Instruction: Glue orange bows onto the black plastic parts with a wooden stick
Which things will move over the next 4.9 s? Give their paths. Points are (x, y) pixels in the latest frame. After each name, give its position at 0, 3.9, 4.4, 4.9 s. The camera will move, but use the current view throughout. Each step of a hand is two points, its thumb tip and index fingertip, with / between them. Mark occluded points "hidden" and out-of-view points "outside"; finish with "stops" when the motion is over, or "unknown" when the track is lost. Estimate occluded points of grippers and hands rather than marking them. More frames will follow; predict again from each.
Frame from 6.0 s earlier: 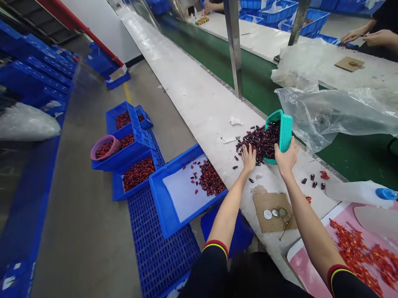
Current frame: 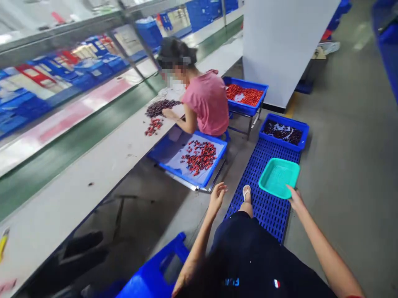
teal plastic basket: (279, 178) (245, 80) (253, 82) (245, 133)
bunch of orange bows: hidden (246, 80) (253, 82) (245, 133)
left hand: (229, 185)/(230, 180) (240, 81)/(239, 84) (250, 85)/(246, 88) (248, 147)/(241, 146)
right hand: (283, 178)/(282, 177) (256, 80)/(254, 86) (256, 78)/(252, 83) (244, 125)/(244, 134)

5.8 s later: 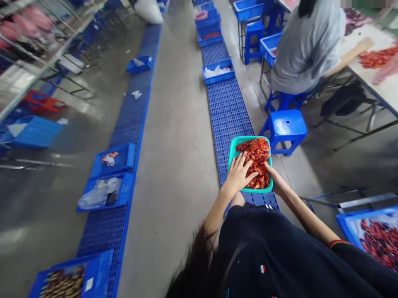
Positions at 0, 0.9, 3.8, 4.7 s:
teal plastic basket: (251, 164) (209, 67) hidden outside
bunch of orange bows: (254, 162) (208, 63) hidden outside
left hand: (257, 172)/(253, 158) (211, 60)/(214, 59) outside outside
right hand: (260, 162)/(252, 159) (212, 59)/(212, 65) unknown

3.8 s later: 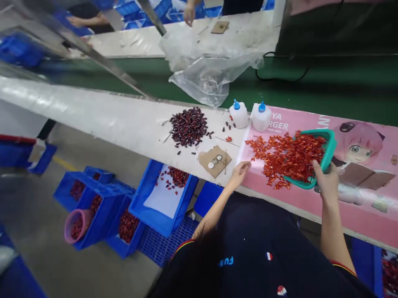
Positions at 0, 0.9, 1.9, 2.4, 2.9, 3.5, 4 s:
teal plastic basket: hidden (296, 162) (334, 178) (365, 184) (344, 177) (313, 166) hidden
bunch of orange bows: hidden (276, 154) (282, 160) (280, 158) (278, 162) (251, 172) (251, 172)
left hand: (249, 166)/(250, 163) (226, 138)/(230, 135) (286, 129)/(285, 123) (272, 144)/(277, 142) (265, 158)/(271, 151) (232, 161)/(240, 157) (184, 170)/(190, 166)

